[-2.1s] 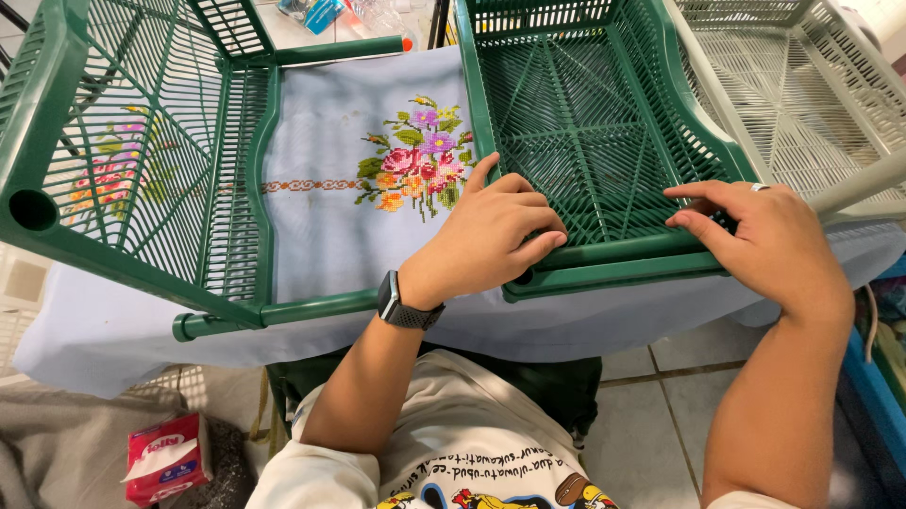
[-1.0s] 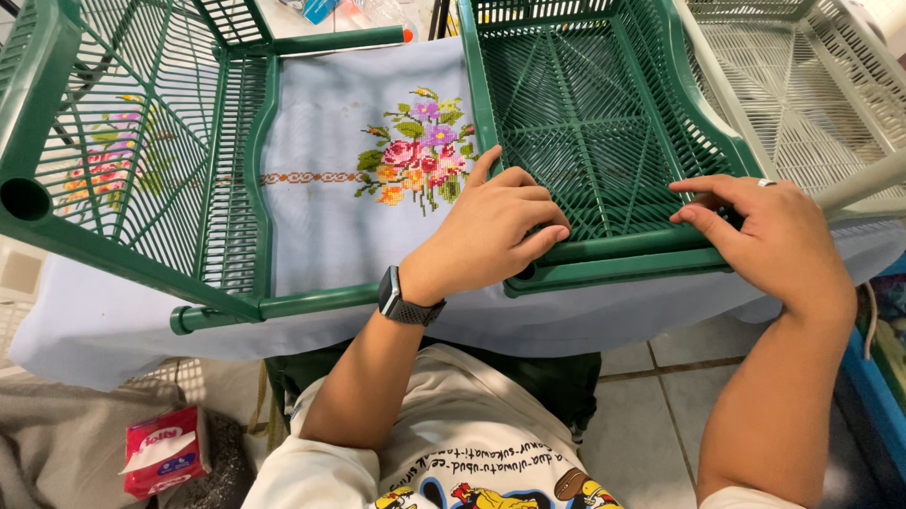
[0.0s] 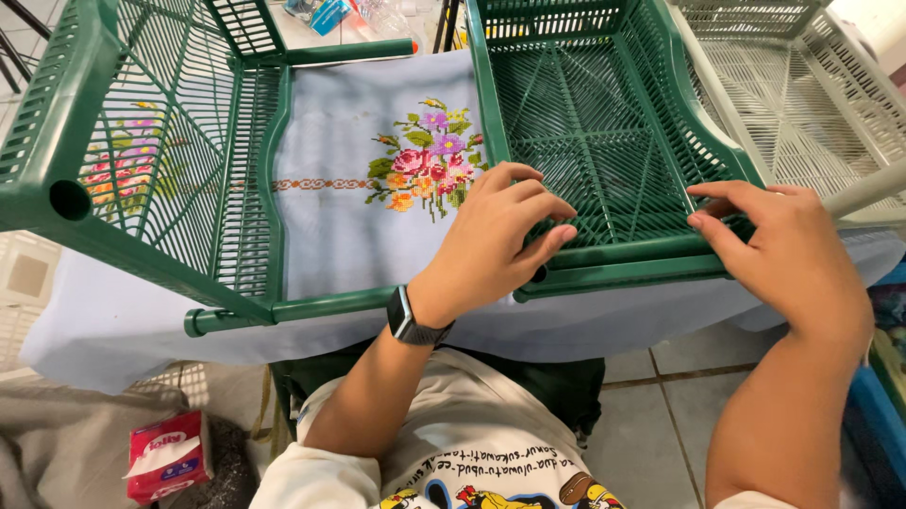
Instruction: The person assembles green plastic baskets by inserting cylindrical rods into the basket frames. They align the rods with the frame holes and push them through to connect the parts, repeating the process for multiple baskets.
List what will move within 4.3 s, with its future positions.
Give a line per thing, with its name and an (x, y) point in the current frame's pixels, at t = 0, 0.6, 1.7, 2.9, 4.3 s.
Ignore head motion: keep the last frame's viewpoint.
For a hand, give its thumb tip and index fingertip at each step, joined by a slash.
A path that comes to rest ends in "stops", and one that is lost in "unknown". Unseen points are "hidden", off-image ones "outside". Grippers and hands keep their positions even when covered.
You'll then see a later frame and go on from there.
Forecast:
left hand: (570, 234)/(568, 219) (542, 272)/(541, 240) (437, 298)/(430, 260) (418, 316)/(413, 276) (423, 316)/(411, 279)
right hand: (695, 220)/(696, 189) (635, 246)/(633, 203) (502, 296)/(488, 263) (426, 325)/(415, 284) (432, 319)/(421, 285)

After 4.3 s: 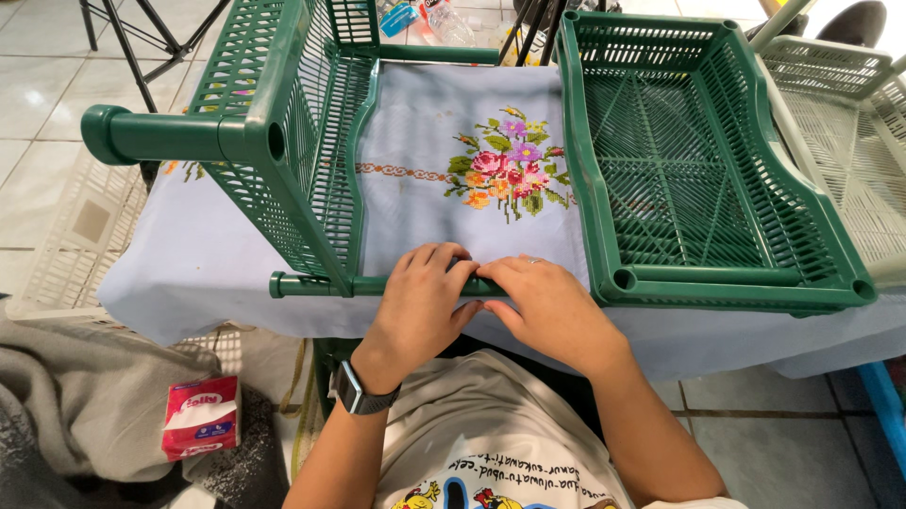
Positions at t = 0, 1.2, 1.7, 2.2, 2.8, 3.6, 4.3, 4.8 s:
green slotted plastic basket with legs: (290, 141) (290, 141) (282, 127) (280, 116) (308, 124) (313, 122) (317, 123) (339, 125)
green cylindrical plastic rod: (432, 284) (432, 283) (438, 277) (485, 285) (497, 278) (504, 277) (507, 278) (524, 276)
left hand: (478, 304)/(473, 268) (447, 308)/(453, 268) (419, 296)/(422, 278) (402, 313)/(397, 297) (380, 283)/(404, 280) (388, 280)/(407, 281) (386, 285)/(409, 280) (398, 290)/(423, 281)
right hand: (490, 308)/(483, 274) (469, 298)/(469, 275) (470, 291)/(474, 270) (497, 301)/(509, 276) (529, 292)/(545, 262) (538, 291)/(551, 261) (540, 295)/(549, 256) (531, 297)/(537, 254)

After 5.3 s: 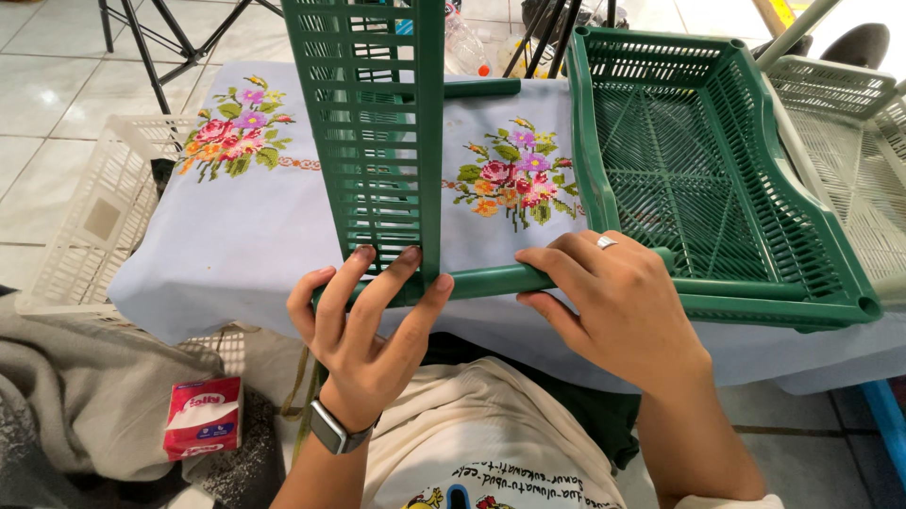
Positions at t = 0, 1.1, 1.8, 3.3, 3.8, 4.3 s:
green slotted plastic basket with legs: (375, 127) (376, 129) (379, 129) (418, 120) (428, 116) (426, 117)
green cylindrical plastic rod: (552, 273) (552, 274) (566, 271) (611, 248) (614, 246) (620, 238)
left hand: (419, 291)/(443, 280) (413, 292)/(441, 281) (429, 287)/(443, 280) (465, 238)/(508, 232) (458, 249)/(508, 229) (453, 244)/(510, 221)
right hand: (523, 300)/(526, 259) (519, 300)/(525, 258) (522, 299)/(530, 256) (579, 286)/(583, 226) (575, 289)/(589, 242) (565, 279)/(621, 236)

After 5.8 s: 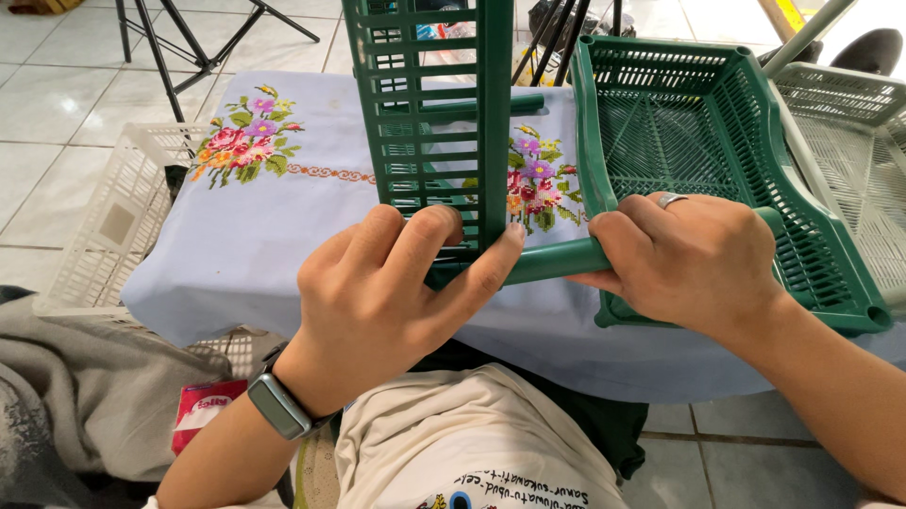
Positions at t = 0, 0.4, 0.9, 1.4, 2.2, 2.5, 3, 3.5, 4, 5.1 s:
right hand: (559, 267)/(626, 240) (557, 267)/(613, 235) (558, 268)/(609, 238) (554, 255)/(587, 217) (562, 252)/(601, 244) (558, 252)/(601, 242) (569, 266)/(597, 245) (569, 264)/(598, 249) (566, 267)/(595, 247) (567, 275)/(590, 249)

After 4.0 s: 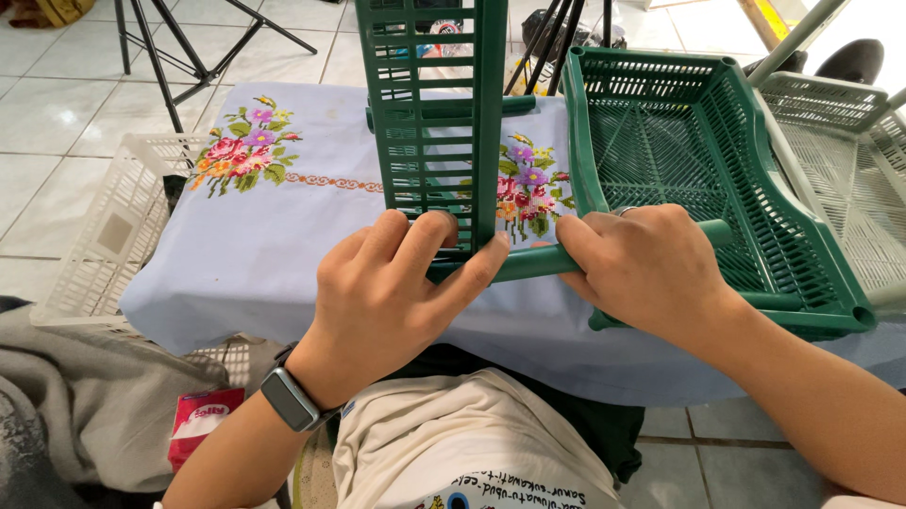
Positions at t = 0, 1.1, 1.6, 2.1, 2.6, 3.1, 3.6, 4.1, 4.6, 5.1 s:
left hand: (451, 260)/(504, 233) (455, 266)/(507, 240) (453, 267)/(502, 241) (450, 268)/(502, 243) (452, 268)/(500, 243) (450, 268)/(499, 245) (448, 263)/(499, 242) (449, 267)/(498, 246) (449, 270)/(498, 251) (440, 270)/(489, 242)
right hand: (562, 268)/(590, 248) (564, 275)/(585, 249) (562, 270)/(589, 252) (558, 273)/(583, 250) (554, 266)/(587, 253) (555, 265)/(587, 253) (558, 265)/(591, 250) (556, 284)/(576, 254) (550, 283)/(574, 258) (547, 278)/(566, 250)

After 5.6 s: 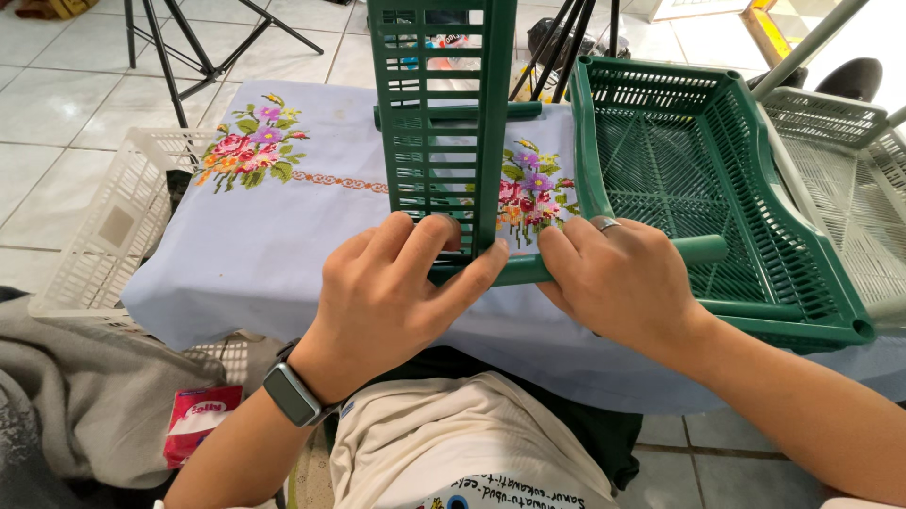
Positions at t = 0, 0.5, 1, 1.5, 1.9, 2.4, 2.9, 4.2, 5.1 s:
right hand: (531, 270)/(565, 255) (536, 273)/(568, 257) (538, 277)/(564, 255) (536, 277)/(565, 256) (542, 286)/(566, 264) (541, 300)/(554, 289) (528, 310)/(566, 306) (530, 297)/(560, 273) (532, 298)/(559, 272)

